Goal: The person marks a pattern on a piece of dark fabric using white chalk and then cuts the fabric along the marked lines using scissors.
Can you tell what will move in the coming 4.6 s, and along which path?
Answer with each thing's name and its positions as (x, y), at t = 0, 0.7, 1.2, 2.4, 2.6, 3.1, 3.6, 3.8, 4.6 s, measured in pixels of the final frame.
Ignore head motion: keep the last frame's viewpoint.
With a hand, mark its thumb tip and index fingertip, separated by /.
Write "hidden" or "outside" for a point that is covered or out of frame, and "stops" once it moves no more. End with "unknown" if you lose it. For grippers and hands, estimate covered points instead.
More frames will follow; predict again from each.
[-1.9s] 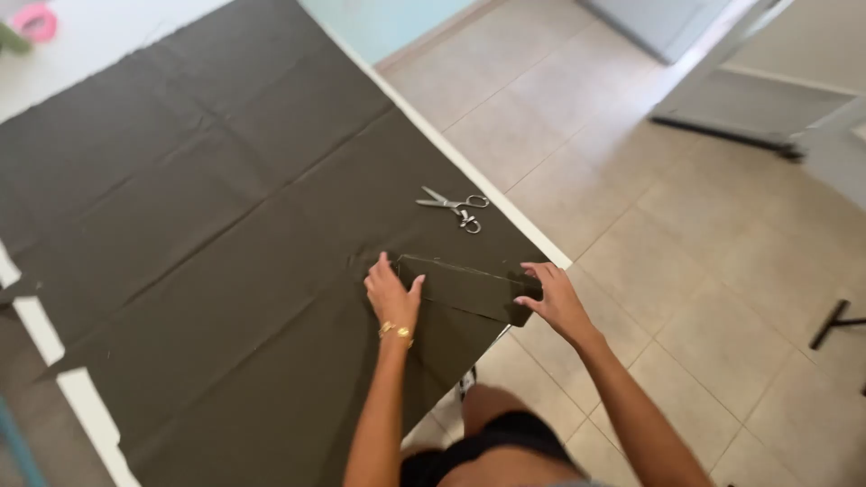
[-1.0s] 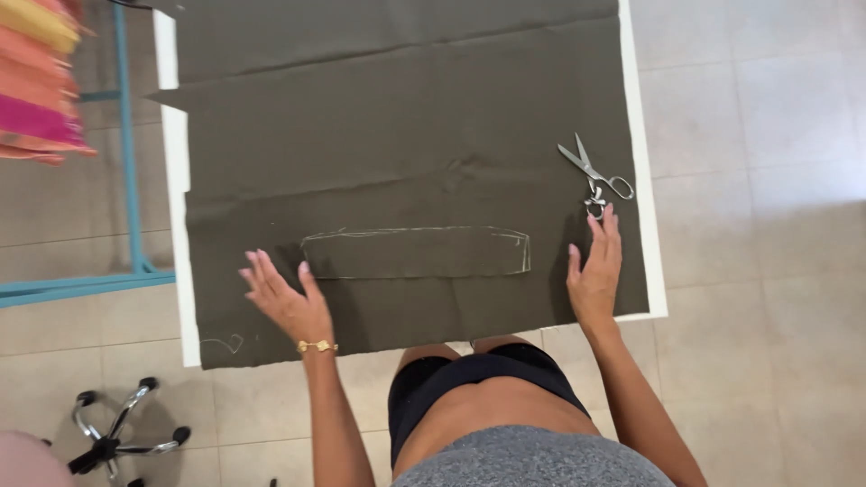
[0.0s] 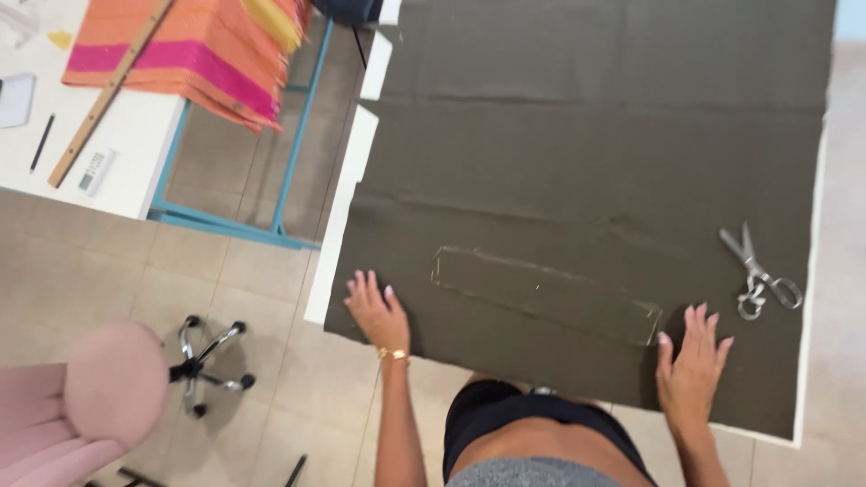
narrow dark olive fabric pattern piece: (545, 295) (535, 320) (332, 388) (253, 119) (259, 34) outside outside outside outside
large dark olive fabric sheet: (595, 162) (598, 139) (598, 139) (598, 139) (598, 139) (598, 139) (568, 149) (514, 204) (505, 173)
left hand: (386, 288)/(370, 272) (422, 296)/(425, 300) (198, 432)/(220, 437) (192, 137)/(198, 141) (193, 28)/(201, 35) outside unknown
right hand: (665, 337)/(691, 309) (656, 347)/(651, 353) (465, 378)/(443, 370) (316, 89)/(319, 91) (332, 35)/(335, 40) outside outside outside/(483, 8) (370, 25)/(416, 37)

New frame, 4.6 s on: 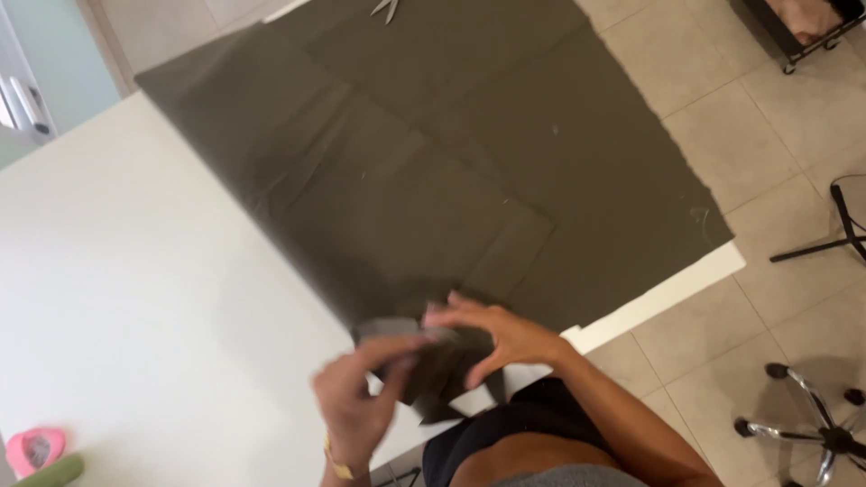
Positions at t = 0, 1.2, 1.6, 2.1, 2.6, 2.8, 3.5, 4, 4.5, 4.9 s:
narrow dark olive fabric pattern piece: (426, 363) (458, 188) (461, 186) (475, 291) (469, 296) (467, 297) (318, 385) outside outside (301, 466)
large dark olive fabric sheet: (453, 176) (453, 176) (453, 176) (453, 176) (453, 176) (453, 176) (397, 253) (248, 364) (168, 446) (168, 446)
left hand: (400, 348)/(407, 342) (371, 134)/(366, 127) (370, 141)/(361, 135) (398, 367)/(392, 367) (395, 371)/(392, 368) (393, 369)/(392, 366) (320, 432)/(317, 423) outside outside outside
right hand: (470, 371)/(434, 323) (532, 242)/(543, 238) (542, 231)/(552, 224) (540, 217)/(550, 211) (534, 226)/(546, 217) (532, 223)/(544, 214) (295, 328)/(304, 318) outside (273, 442)/(275, 419) (391, 392)/(400, 376)

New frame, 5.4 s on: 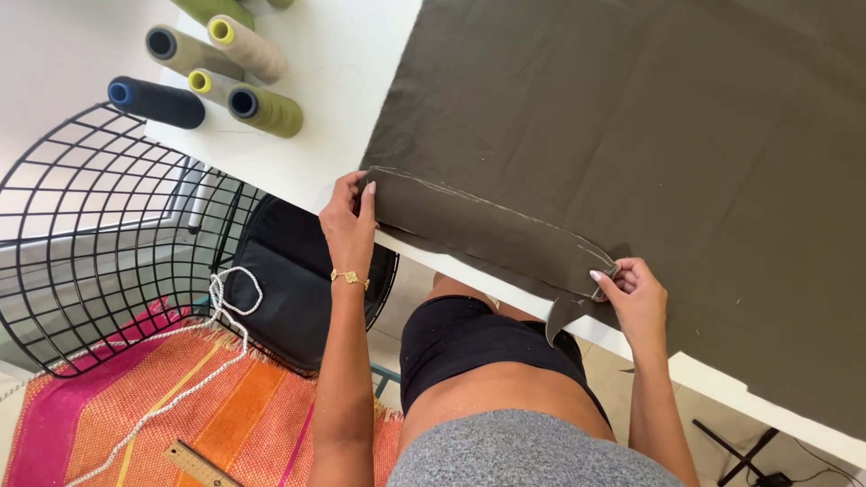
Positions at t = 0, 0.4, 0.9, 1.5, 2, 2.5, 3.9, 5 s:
narrow dark olive fabric pattern piece: (484, 233) (474, 232) (457, 238) (481, 234) (487, 232) (491, 237) (504, 235) (503, 228)
large dark olive fabric sheet: (636, 162) (636, 162) (636, 162) (636, 162) (636, 162) (636, 162) (678, 181) (623, 165)
left hand: (371, 187)/(365, 177) (544, 304)/(552, 248) (363, 170)/(370, 164) (374, 187)/(363, 166) (374, 179)/(362, 164) (370, 180)/(367, 181) (516, 163)/(519, 124) (377, 178)/(363, 169)
right hand: (594, 278)/(609, 272) (576, 297)/(608, 261) (557, 294)/(562, 266) (593, 282)/(602, 263) (590, 282)/(603, 266) (599, 280)/(603, 288) (798, 252)/(846, 245) (597, 259)/(616, 247)

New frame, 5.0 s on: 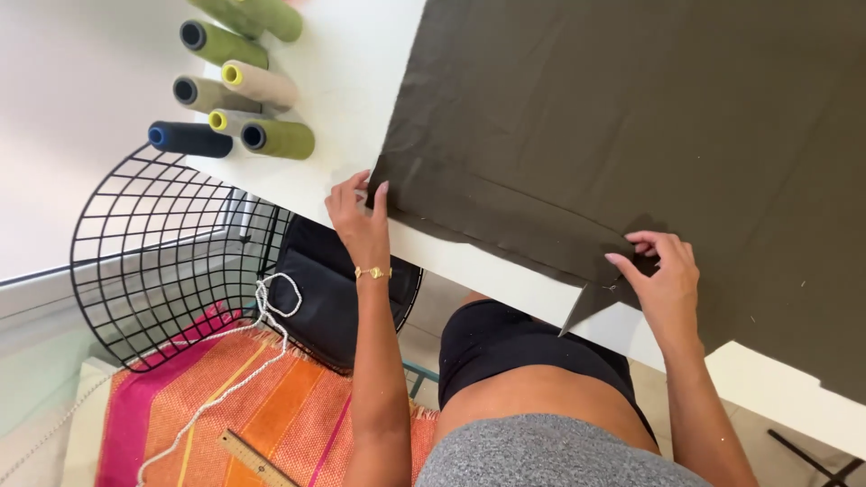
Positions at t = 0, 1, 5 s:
narrow dark olive fabric pattern piece: (507, 227) (502, 212) (504, 204)
left hand: (384, 184)/(370, 176) (389, 164)/(375, 174) outside/(418, 484)
right hand: (611, 255)/(632, 243) (625, 247)/(640, 248) outside/(439, 472)

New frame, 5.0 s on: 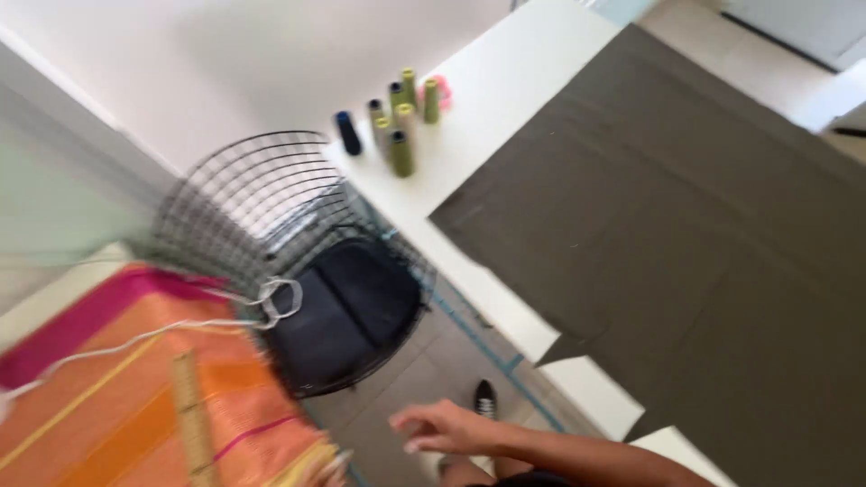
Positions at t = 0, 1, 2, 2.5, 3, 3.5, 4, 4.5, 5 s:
narrow dark olive fabric pattern piece: (511, 265) (511, 265) (523, 269) (519, 268) (523, 271) (526, 257) (509, 243) stops
small white chalk: hidden (600, 342) (622, 312) (624, 322) (627, 304) (630, 284) hidden hidden hidden
left hand: (363, 460)/(359, 450) (514, 239)/(525, 210) (460, 187)/(455, 183) (459, 192)/(452, 189) (460, 192)/(452, 190) (486, 217)/(490, 198) (499, 229)/(487, 193) stops
right hand: (407, 451)/(393, 428) (583, 325)/(589, 329) (603, 299)/(608, 312) (601, 310)/(610, 317) (604, 310)/(614, 315) (627, 280)/(626, 276) (487, 180)/(492, 177) (482, 182)/(490, 180) (565, 109)/(579, 113)

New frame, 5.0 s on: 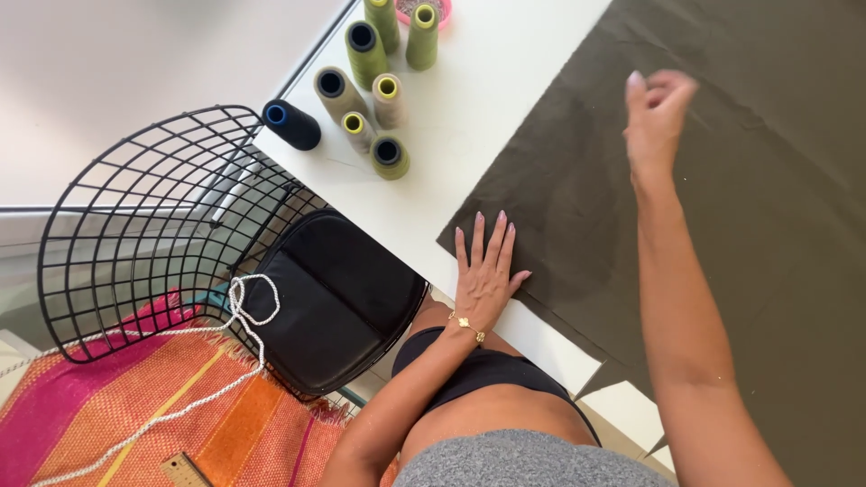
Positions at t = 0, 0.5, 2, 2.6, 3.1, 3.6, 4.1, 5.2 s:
small white chalk: hidden (546, 213) (515, 211) (494, 202) (494, 203) (523, 206) (529, 221) (571, 255)
right hand: (638, 76)/(656, 80) (534, 220)/(548, 192) (516, 216)/(518, 213) (499, 207)/(499, 203) (499, 209)/(498, 203) (524, 210)/(523, 203) (531, 227)/(532, 222) (572, 262)/(576, 259)

